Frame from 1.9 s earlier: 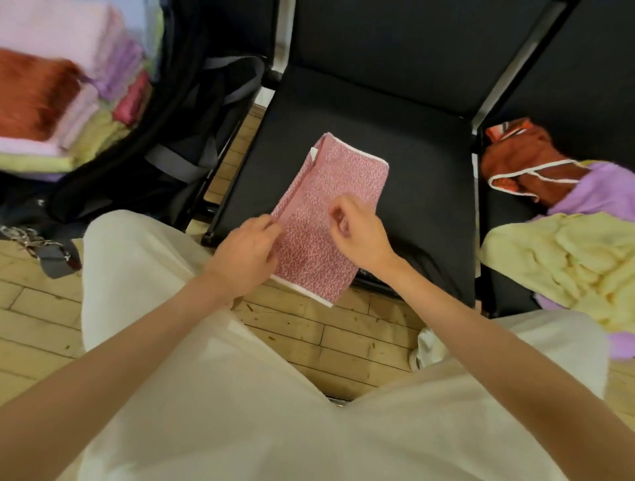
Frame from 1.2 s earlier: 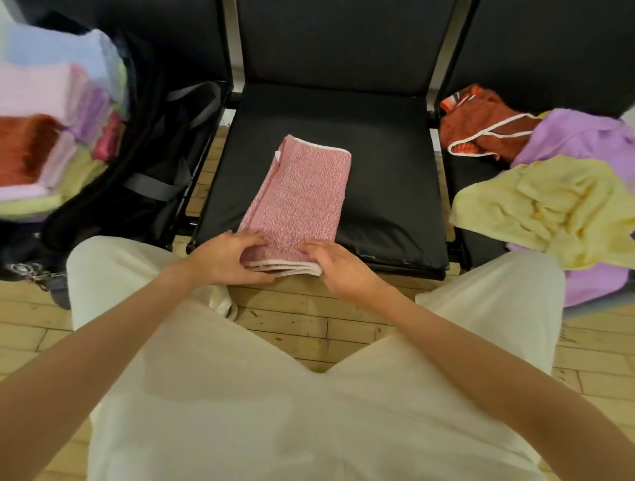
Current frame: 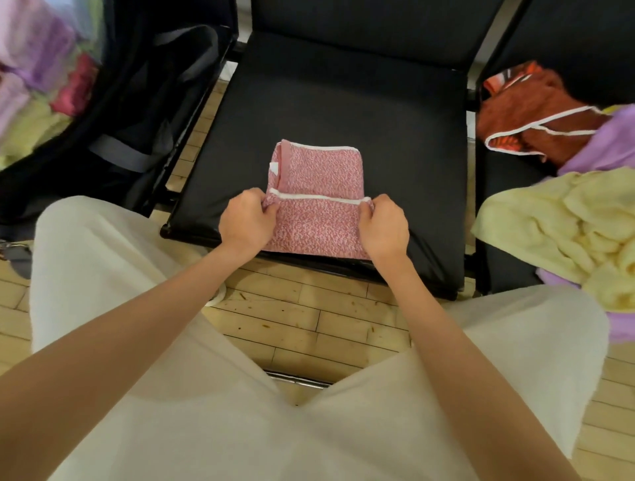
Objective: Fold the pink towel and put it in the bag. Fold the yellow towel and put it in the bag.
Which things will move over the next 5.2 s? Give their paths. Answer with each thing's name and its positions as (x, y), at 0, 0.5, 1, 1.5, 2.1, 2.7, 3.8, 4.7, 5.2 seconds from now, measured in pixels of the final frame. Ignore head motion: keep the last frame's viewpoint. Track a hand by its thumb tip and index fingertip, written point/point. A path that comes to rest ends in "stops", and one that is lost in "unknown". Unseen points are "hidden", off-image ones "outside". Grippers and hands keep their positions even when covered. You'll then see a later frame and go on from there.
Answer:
pink speckled towel with white trim: (316, 201) (318, 199) (318, 193) (328, 215) (332, 210) (206, 111) outside hidden hidden
yellow towel: (570, 230) (570, 230) (570, 230) (570, 230) (570, 230) (570, 230) (570, 230) (570, 230) (623, 236)
left hand: (274, 199)/(264, 209) (286, 246)/(294, 215) (278, 236)/(281, 232) (275, 172)/(264, 166) (303, 206)/(280, 208) (128, 98)/(112, 95) outside (447, 168)/(451, 136) (526, 234)/(527, 205)
right hand: (367, 200)/(371, 211) (331, 245)/(331, 213) (355, 240)/(343, 221) (376, 196)/(378, 197) (356, 209)/(370, 219) (216, 109)/(246, 66) outside (570, 213)/(602, 185) (601, 230)/outside

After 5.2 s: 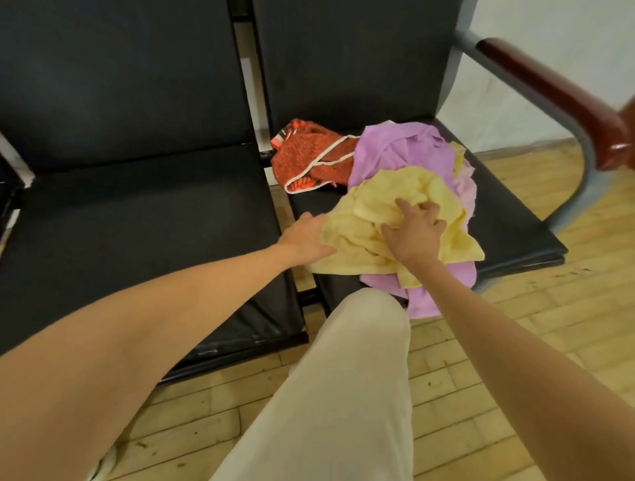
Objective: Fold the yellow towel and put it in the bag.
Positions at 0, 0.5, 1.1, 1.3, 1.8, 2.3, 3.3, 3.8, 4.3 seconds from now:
yellow towel: (395, 223) (355, 230) (37, 314) (51, 325) (107, 301) (123, 294) outside outside outside
left hand: (336, 252)/(330, 227) (303, 204)/(304, 201) outside outside/(2, 333) (123, 302)/(139, 285) (143, 283)/(143, 288) outside outside outside
right hand: (385, 223)/(400, 198) (377, 172)/(387, 171) (203, 206)/(212, 206) (220, 245)/(221, 253) (228, 283)/(228, 246) (237, 297)/(235, 290) (159, 304)/(142, 288) (109, 350)/(124, 342) (125, 302)/(126, 310)

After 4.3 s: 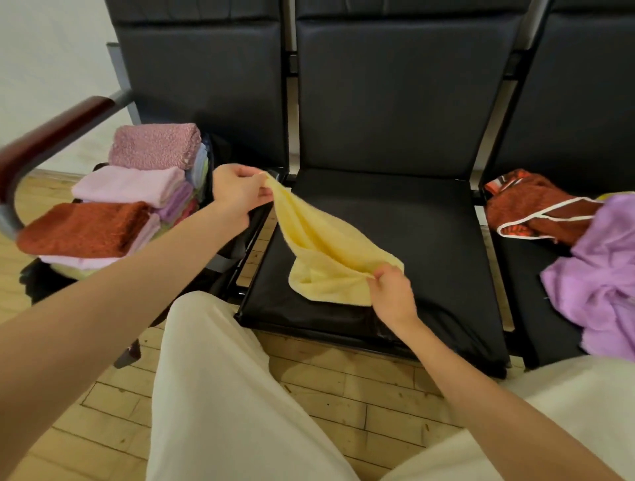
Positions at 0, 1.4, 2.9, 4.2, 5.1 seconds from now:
yellow towel: (327, 253) (362, 219) (391, 152) (360, 260) (374, 273)
left hand: (263, 177)/(266, 176) (197, 79)/(213, 79) (294, 115)/(301, 117) (418, 337)/(419, 327) (436, 349)/(436, 351)
right hand: (372, 277)/(371, 283) (490, 159)/(488, 153) (497, 155)/(499, 151) (441, 314)/(440, 314) (465, 246)/(470, 252)

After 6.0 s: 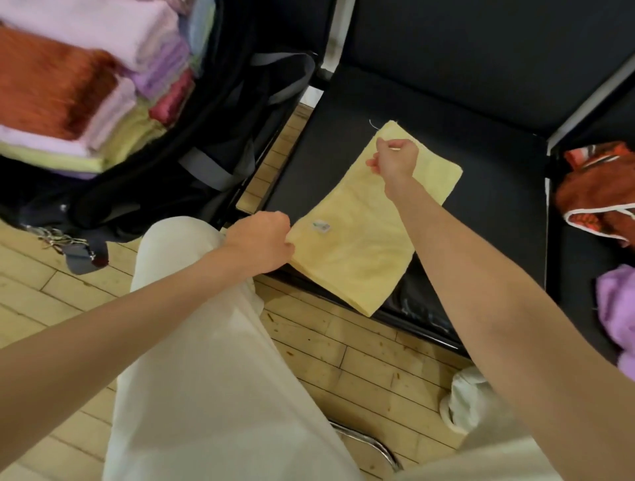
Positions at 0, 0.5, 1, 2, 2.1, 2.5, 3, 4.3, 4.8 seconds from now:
yellow towel: (365, 220) (388, 220) (408, 231) (406, 242) (410, 242) (408, 243) (421, 265) (364, 237) (82, 52)
left hand: (289, 240)/(281, 238) (318, 270)/(326, 252) (340, 298)/(336, 264) (366, 232)/(362, 214) (369, 237)/(374, 214) (359, 282)/(379, 250) (379, 258)/(384, 248) (323, 217)/(302, 208) outside
right hand: (382, 142)/(387, 145) (357, 318)/(356, 282) (407, 298)/(407, 297) (448, 260)/(454, 254) (457, 266)/(453, 241) (430, 309)/(424, 262) (464, 279)/(464, 289) (398, 237)/(405, 236) (179, 78)/(203, 65)

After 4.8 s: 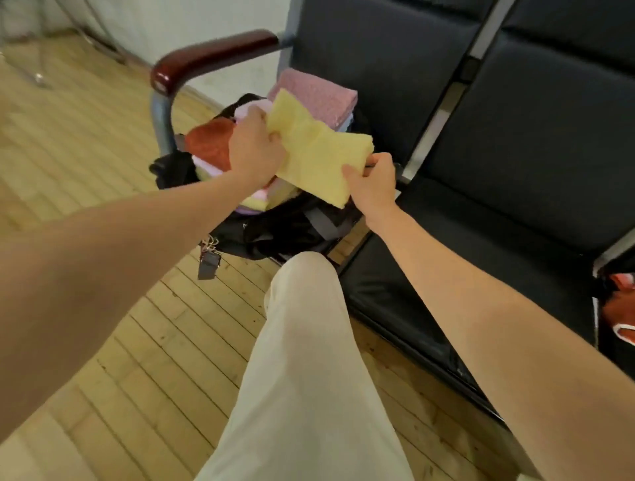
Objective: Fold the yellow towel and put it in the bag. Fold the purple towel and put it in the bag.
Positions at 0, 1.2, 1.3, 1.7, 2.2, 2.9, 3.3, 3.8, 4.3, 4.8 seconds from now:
yellow towel: (316, 151) (226, 130) stops
purple towel: outside outside outside outside outside outside outside (555, 338) (552, 344) (570, 345)
left hand: (270, 133)/(262, 121) (372, 164)/(362, 161) (419, 191)/(410, 187) (579, 321)/(571, 308) outside outside (544, 298)/(521, 299) (405, 275)/(404, 268) (452, 291)/(449, 289) (456, 246)/(444, 248)
right hand: (348, 168)/(362, 164) (421, 223)/(428, 240) (479, 254)/(486, 269) outside outside outside (608, 375)/outside (537, 346)/(529, 328) (538, 353)/(533, 355) (537, 333)/(536, 334)

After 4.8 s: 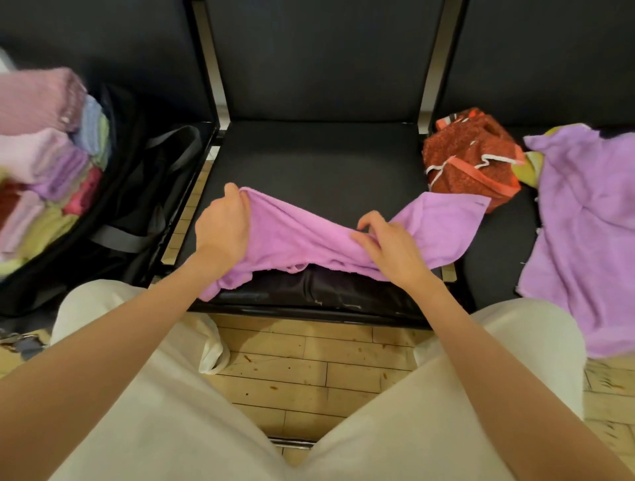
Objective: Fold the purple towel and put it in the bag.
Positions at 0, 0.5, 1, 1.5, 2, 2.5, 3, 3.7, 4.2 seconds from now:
purple towel: (332, 243) (313, 225) (311, 246) (303, 254) (301, 253) (303, 255) (288, 241) (247, 169) (288, 180)
left hand: (237, 192)/(234, 198) (237, 143)/(260, 152) (205, 191)/(224, 188) (205, 200)/(226, 205) (199, 203)/(219, 203) (192, 209)/(210, 209) (149, 201)/(153, 208) outside (112, 34)/(140, 42)
right hand: (355, 231)/(360, 231) (372, 239)/(368, 240) (386, 248)/(382, 248) (356, 276)/(347, 256) (342, 266)/(331, 262) (325, 298)/(330, 289) (395, 222)/(394, 226) (475, 36)/(456, 29) (423, 75)/(422, 68)

